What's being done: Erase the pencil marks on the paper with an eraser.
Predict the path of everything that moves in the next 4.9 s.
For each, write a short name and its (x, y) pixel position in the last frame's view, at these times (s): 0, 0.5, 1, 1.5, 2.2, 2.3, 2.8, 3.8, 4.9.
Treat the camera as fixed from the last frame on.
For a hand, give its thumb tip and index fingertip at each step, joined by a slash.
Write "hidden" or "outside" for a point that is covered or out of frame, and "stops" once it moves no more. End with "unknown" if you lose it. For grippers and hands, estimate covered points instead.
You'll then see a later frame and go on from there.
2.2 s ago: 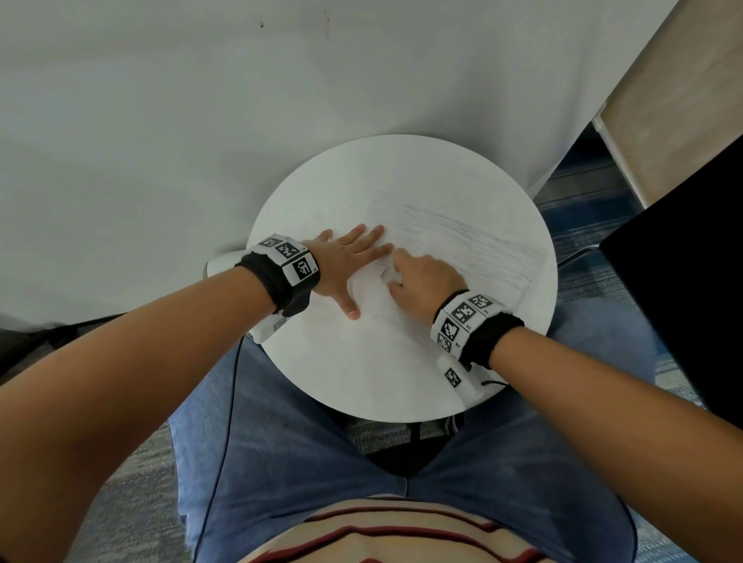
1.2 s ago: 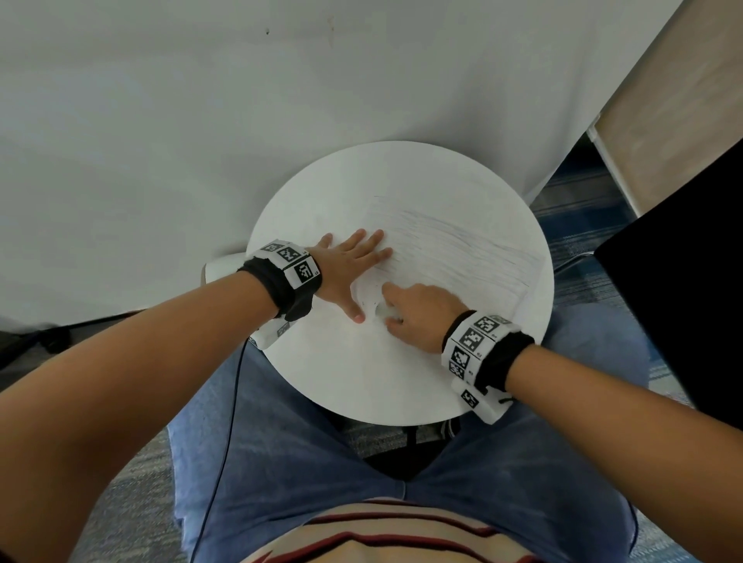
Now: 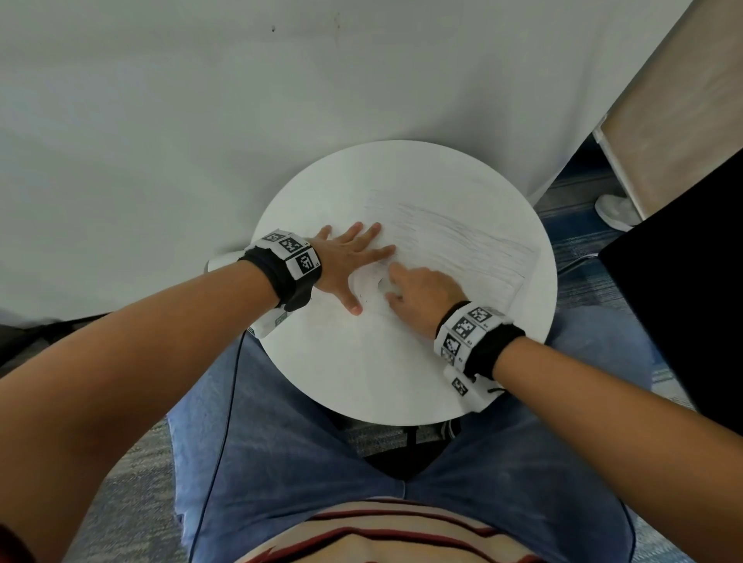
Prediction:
small white eraser: (387, 287) (389, 280) (373, 314) (394, 286) (371, 302) (380, 287) (382, 314) (396, 287) (384, 304)
right hand: (385, 291)/(389, 272) (389, 279)/(392, 266) (376, 316)/(375, 295) (395, 286)/(394, 265) (370, 301)/(372, 285) (381, 282)/(384, 266) (386, 314)/(391, 303) (392, 286)/(400, 276) (387, 308)/(387, 290)

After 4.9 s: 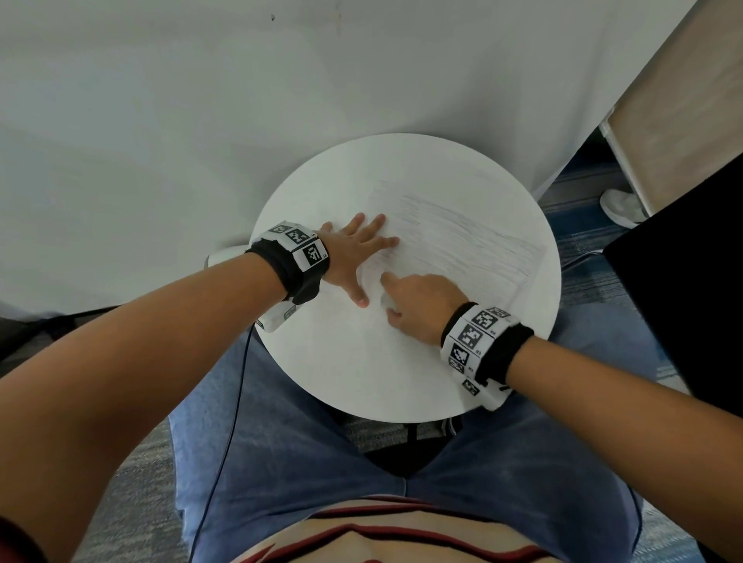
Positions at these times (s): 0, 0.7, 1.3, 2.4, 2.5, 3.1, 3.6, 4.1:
small white eraser: (387, 300) (386, 301) (388, 295) (395, 285) (385, 308) (380, 316) (402, 275) (389, 302)
right hand: (389, 304)/(390, 286) (386, 298)/(392, 287) (387, 295)/(392, 288) (394, 287)/(399, 276) (383, 310)/(391, 301) (381, 319)/(387, 303) (400, 279)/(410, 264) (387, 303)/(397, 291)

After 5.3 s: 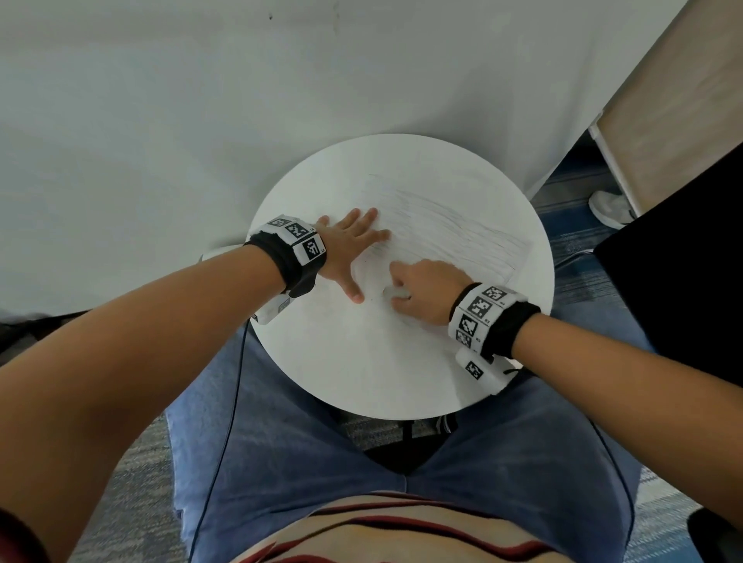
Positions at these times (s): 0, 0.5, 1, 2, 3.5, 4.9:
small white eraser: (394, 293) (389, 298) (400, 289) (388, 285) (396, 262) (395, 293)
right hand: (392, 291)/(401, 281) (391, 298)/(396, 288) (394, 288)/(407, 283) (387, 286)/(393, 272) (385, 264)/(393, 256) (388, 289)/(400, 285)

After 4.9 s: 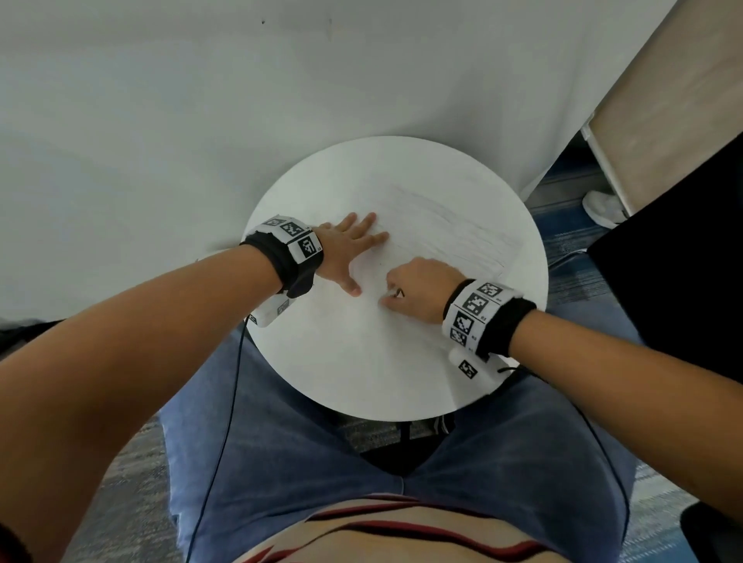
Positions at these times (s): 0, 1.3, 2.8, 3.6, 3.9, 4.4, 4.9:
small white eraser: (391, 295) (386, 290) (383, 305) (386, 305) (387, 300) (397, 286) (386, 309)
left hand: (355, 294)/(383, 232) (366, 300)/(382, 233) (367, 302)/(383, 234) (365, 301)/(395, 240) stops
right hand: (384, 291)/(396, 286) (384, 284)/(391, 275) (383, 299)/(387, 289) (383, 299)/(387, 292) (384, 295)/(390, 290) (396, 283)/(400, 275) (385, 308)/(389, 294)

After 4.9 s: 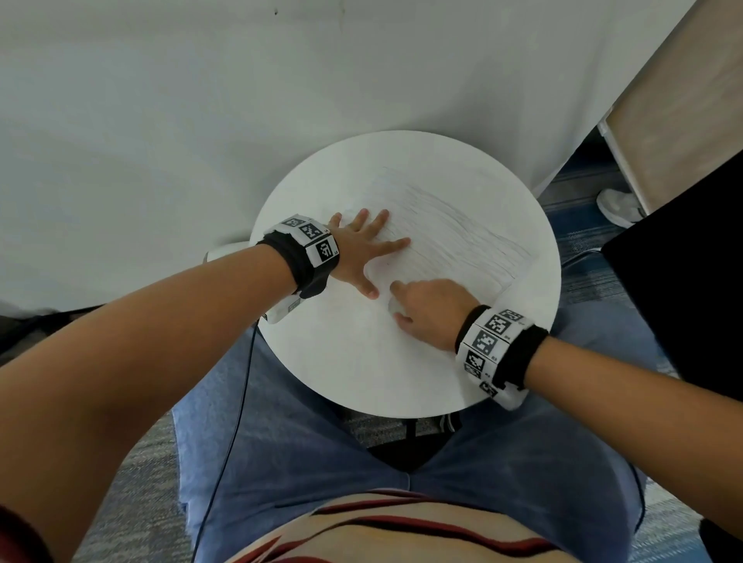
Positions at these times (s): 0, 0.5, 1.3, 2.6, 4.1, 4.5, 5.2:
small white eraser: (396, 305) (408, 277) (416, 284) (393, 306) (415, 274) (401, 287) (390, 304)
right hand: (395, 305)/(399, 291) (405, 274)/(409, 259) (410, 285)/(418, 273) (390, 304)/(396, 294) (409, 277)/(411, 265) (397, 287)/(403, 278) (390, 306)/(392, 291)

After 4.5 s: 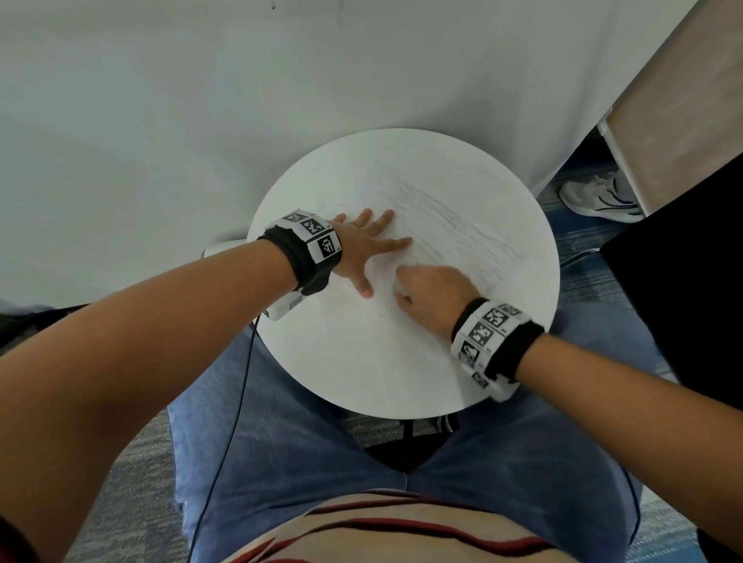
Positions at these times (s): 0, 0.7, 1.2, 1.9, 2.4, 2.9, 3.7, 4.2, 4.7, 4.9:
small white eraser: (399, 287) (389, 304) (395, 287) (399, 297) (402, 293) (384, 308) (402, 299) (391, 299) (395, 295) (392, 315)
right hand: (395, 286)/(402, 277) (388, 305)/(390, 290) (392, 285)/(395, 270) (399, 294)/(403, 283) (399, 287)/(406, 278) (384, 311)/(387, 295) (397, 298)/(403, 286) (387, 300)/(392, 284) (386, 295)/(392, 282) (386, 309)/(391, 299)

